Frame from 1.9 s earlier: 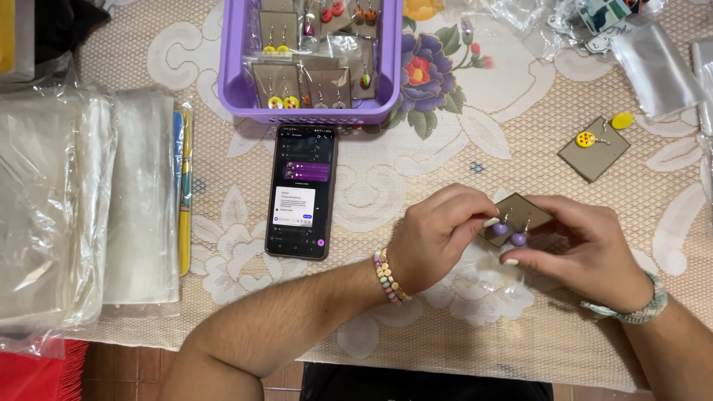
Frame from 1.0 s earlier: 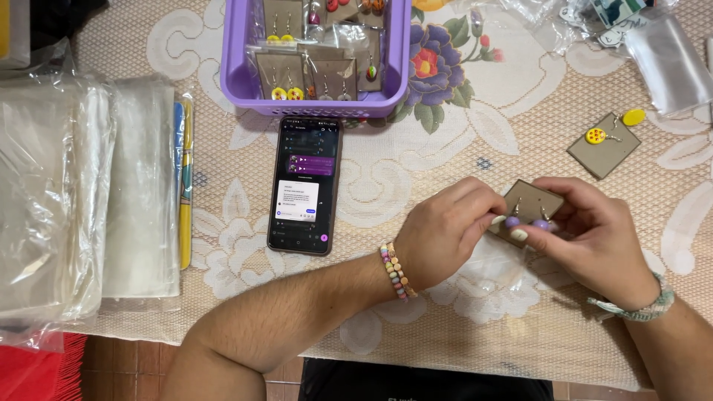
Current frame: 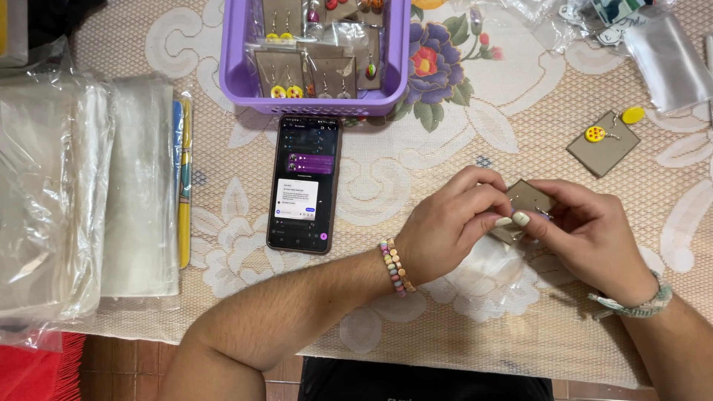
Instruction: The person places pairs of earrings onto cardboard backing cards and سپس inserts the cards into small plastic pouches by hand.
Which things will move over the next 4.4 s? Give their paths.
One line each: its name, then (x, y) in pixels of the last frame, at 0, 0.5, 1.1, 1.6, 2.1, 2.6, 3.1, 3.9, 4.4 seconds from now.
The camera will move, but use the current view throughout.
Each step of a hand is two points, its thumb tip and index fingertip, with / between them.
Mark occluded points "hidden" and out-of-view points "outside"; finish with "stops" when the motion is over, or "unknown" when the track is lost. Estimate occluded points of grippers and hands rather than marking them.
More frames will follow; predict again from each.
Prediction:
cardboard card with purple bead earrings: (520, 212) (521, 218) (518, 219) (515, 223) (506, 209) (504, 201) (501, 200) (503, 203) (505, 206)
left hand: (496, 213)/(505, 214) (497, 217)/(507, 218) (496, 218)/(504, 219) (497, 218)/(506, 217) (488, 205)/(504, 194) (497, 214)/(504, 208) (501, 218)/(510, 216) (499, 216)/(505, 216) (500, 213)/(506, 209)
right hand: (523, 222)/(525, 188) (513, 231)/(518, 192) (515, 224)/(517, 194) (516, 216)/(511, 189) (529, 218)/(519, 178) (532, 219)/(537, 180) (522, 213)/(526, 199) (519, 214)/(521, 208) (517, 230)/(512, 209)

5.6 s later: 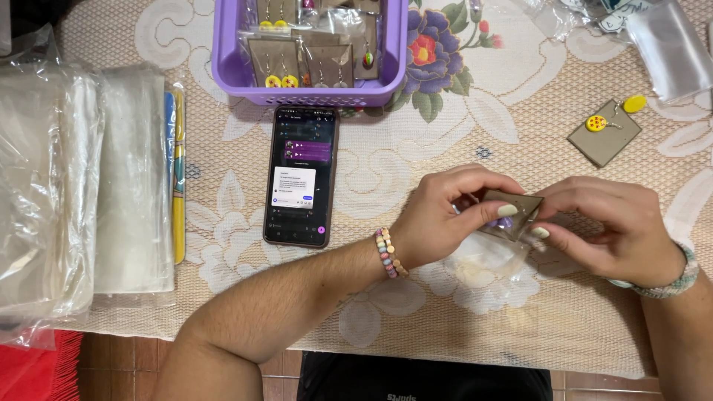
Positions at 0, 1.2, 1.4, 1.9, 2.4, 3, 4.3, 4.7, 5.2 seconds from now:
cardboard card with purple bead earrings: (509, 215) (522, 217) (534, 229) (531, 257) (508, 202) (511, 199) (530, 207) (521, 210) (524, 210)
small clear plastic pouch: (498, 238) (509, 228) (510, 227) (515, 236) (500, 221) (501, 219) (516, 225) stops
left hand: (507, 206)/(518, 192) (510, 213)/(524, 204) (522, 233)/(534, 196) (525, 256)/(534, 243) (506, 200)/(503, 187) (508, 205)/(514, 181) (509, 214)/(519, 213) (511, 208)/(514, 206) (507, 201)/(516, 202)
right hand: (539, 229)/(540, 219) (549, 208)/(547, 204) (562, 218)/(557, 212) (558, 241)/(556, 244) (544, 221)/(542, 190) (540, 204)/(549, 185) (535, 202)/(539, 197) (538, 208)/(537, 177) (551, 214)/(528, 199)

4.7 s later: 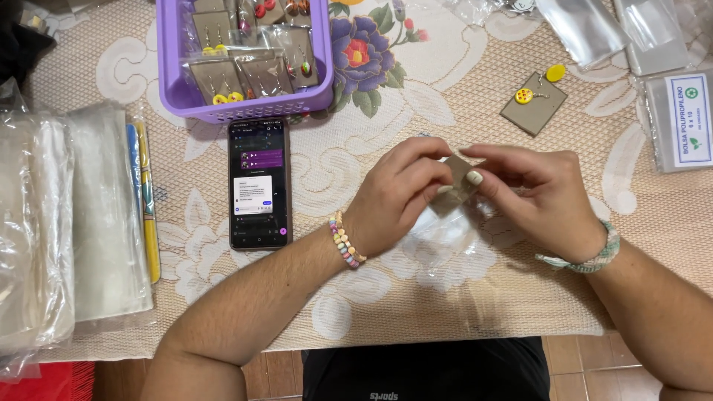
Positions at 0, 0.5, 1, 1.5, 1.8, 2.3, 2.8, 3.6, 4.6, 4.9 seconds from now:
cardboard card with purple bead earrings: (455, 183) (458, 183) (450, 186) (451, 185) (447, 185) (443, 197) (446, 207) (450, 211) (460, 180) (457, 181)
small clear plastic pouch: (448, 202) (451, 199) (445, 197) (446, 195) (444, 197) (443, 203) (449, 211) (448, 217) (454, 198) (453, 197)
left hand: (442, 182)/(446, 180) (438, 176)/(447, 176) (439, 174)/(446, 142) (441, 179)/(440, 138) (447, 183)/(453, 153) (443, 177)/(449, 161) (447, 191)/(464, 186) (450, 197)/(460, 196) (436, 174)/(444, 172) (440, 173)/(451, 171)
right hand: (472, 180)/(466, 151) (486, 184)/(460, 172) (477, 181)/(474, 171) (478, 181)/(477, 172) (478, 181)/(473, 175) (475, 191)/(464, 174) (475, 196)/(473, 186) (486, 189)/(469, 197) (480, 195)/(482, 152) (476, 189)/(477, 171)

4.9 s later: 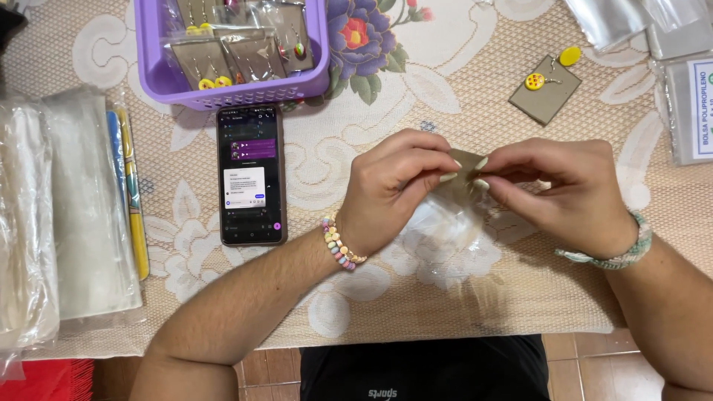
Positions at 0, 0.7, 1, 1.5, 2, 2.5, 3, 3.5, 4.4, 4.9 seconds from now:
cardboard card with purple bead earrings: (461, 175) (459, 163) (458, 162) (457, 181) (456, 179) (451, 188) (449, 187) (450, 181) (436, 211) (438, 225)
small clear plastic pouch: (457, 193) (458, 184) (457, 184) (450, 195) (453, 190) (449, 198) (447, 198) (449, 190) (439, 204) (440, 215)
left hand: (444, 167)/(455, 165) (445, 173)/(454, 173) (447, 175)/(456, 176) (441, 172)/(450, 172) (426, 243)/(408, 222) (277, 261)/(222, 218) (304, 270)/(243, 212) (437, 180)/(447, 151) (426, 171)/(434, 162) (440, 179)/(448, 172)
right hand: (481, 184)/(483, 165) (475, 169)/(481, 161) (474, 169)/(476, 159) (465, 193)/(472, 175) (484, 171)/(482, 167) (476, 181)/(474, 177) (477, 179)/(473, 176) (479, 166)/(475, 155) (469, 199)/(458, 185) (461, 209)/(454, 195)

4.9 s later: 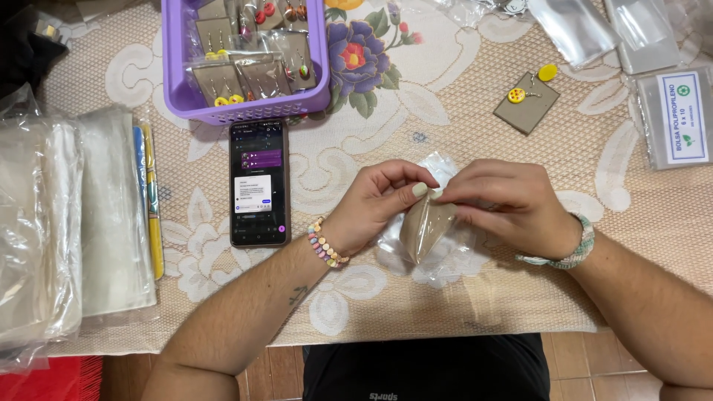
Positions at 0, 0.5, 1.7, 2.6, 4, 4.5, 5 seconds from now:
cardboard card with purple bead earrings: (426, 225) (433, 185) (435, 168) (438, 174) (433, 196) (432, 187) (431, 196)
small clear plastic pouch: (428, 216) (433, 187) (436, 173) (440, 179) (435, 190) (432, 183) (432, 190)
left hand: (428, 183)/(436, 177) (394, 181)/(427, 169) (407, 175)/(402, 163) (413, 183)/(414, 163) (423, 190)/(428, 182) (416, 181)/(419, 169) (416, 184)/(420, 174)
right hand: (445, 209)/(438, 196) (465, 173)/(457, 164) (470, 166)/(471, 151) (464, 192)/(475, 166) (450, 208)/(466, 156) (455, 183)/(461, 161) (467, 176)/(460, 177)

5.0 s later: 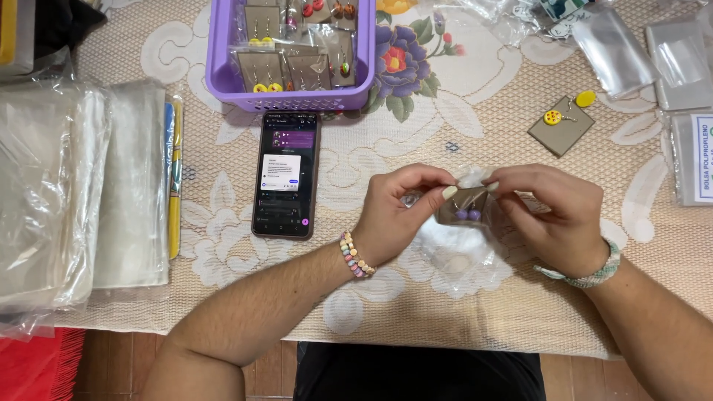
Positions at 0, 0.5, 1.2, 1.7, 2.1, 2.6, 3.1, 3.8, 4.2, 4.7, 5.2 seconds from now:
cardboard card with purple bead earrings: (463, 206) (461, 213) (451, 213) (449, 211) (447, 210) (446, 193) (450, 188) (451, 186) (459, 199) (301, 8) outside
small clear plastic pouch: (465, 200) (463, 206) (453, 208) (451, 206) (449, 206) (446, 190) (450, 188) (451, 188) (459, 201) (304, 4) outside
left hand: (450, 193)/(454, 184) (456, 189)/(458, 168) (444, 183)/(450, 166) (444, 179)/(448, 164) (442, 181)/(440, 155) (437, 172)/(416, 164) (432, 167)/(439, 161) (438, 175)/(440, 167) (448, 196)/(456, 180) outside outside
right hand: (501, 190)/(496, 191) (331, 274)/(327, 247) (256, 295)/(257, 217) (255, 294)/(253, 212) (489, 150)/(485, 115) (460, 190)/(481, 154) (480, 174)/(483, 185) (479, 175)/(479, 170) (472, 190)/(472, 190) (479, 191)/(474, 179) (475, 194)/(473, 184)

